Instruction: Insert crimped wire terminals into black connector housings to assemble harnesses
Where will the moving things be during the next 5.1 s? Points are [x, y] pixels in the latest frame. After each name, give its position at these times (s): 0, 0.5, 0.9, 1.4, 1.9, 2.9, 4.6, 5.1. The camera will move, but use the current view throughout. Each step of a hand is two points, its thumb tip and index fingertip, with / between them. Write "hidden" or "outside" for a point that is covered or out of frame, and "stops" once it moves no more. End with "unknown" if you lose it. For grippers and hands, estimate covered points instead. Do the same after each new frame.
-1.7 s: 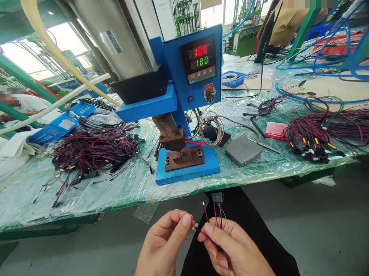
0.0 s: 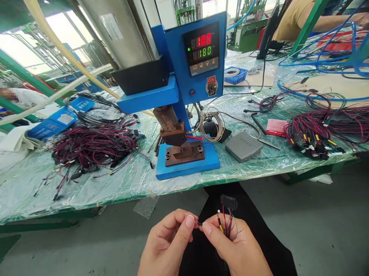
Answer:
multicolored wire harness with black connectors: [227, 220] [224, 217] [224, 219] [226, 223] [227, 227] [227, 229] hidden hidden
left hand: [192, 215]/[194, 228] [193, 215]/[195, 226] [194, 214]/[195, 227] [195, 217]/[196, 232] [198, 219]/[198, 236] [204, 222]/[206, 225] unknown
right hand: [200, 220]/[206, 241] [203, 221]/[202, 237] [203, 222]/[204, 241] [200, 224]/[205, 244] [200, 227]/[201, 249] [204, 223]/[204, 248] unknown

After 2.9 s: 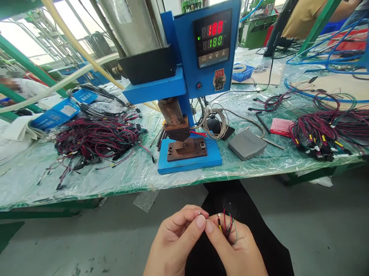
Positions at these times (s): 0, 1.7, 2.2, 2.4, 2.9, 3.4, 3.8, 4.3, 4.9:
multicolored wire harness with black connectors: [227, 224] hidden hidden [219, 222] [229, 214] [230, 216] [233, 220] stops

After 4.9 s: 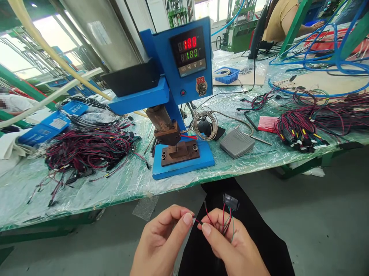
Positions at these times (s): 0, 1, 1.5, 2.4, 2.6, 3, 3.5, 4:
multicolored wire harness with black connectors: [226, 219] [233, 223] [234, 227] [231, 233] [232, 233] [232, 230] stops
left hand: [192, 215]/[192, 220] [203, 218]/[204, 231] [199, 229]/[199, 236] [192, 239]/[198, 252] [192, 238]/[198, 250] [188, 240]/[202, 240] [187, 240]/[202, 240] [189, 236]/[199, 234]
right hand: [202, 220]/[203, 235] [209, 220]/[207, 225] [205, 227]/[205, 241] [204, 240]/[209, 251] [203, 237]/[206, 253] [203, 232]/[210, 249] [202, 230]/[210, 243] [204, 227]/[209, 243]

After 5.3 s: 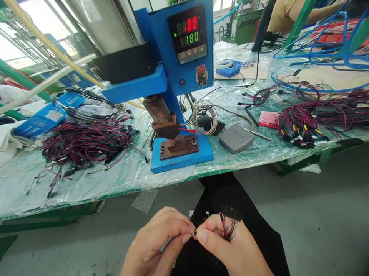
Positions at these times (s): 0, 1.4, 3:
left hand: [184, 230]/[194, 239] [183, 226]/[191, 234] [195, 208]/[199, 208]
right hand: [197, 229]/[203, 247] [194, 227]/[196, 245] [202, 214]/[209, 245]

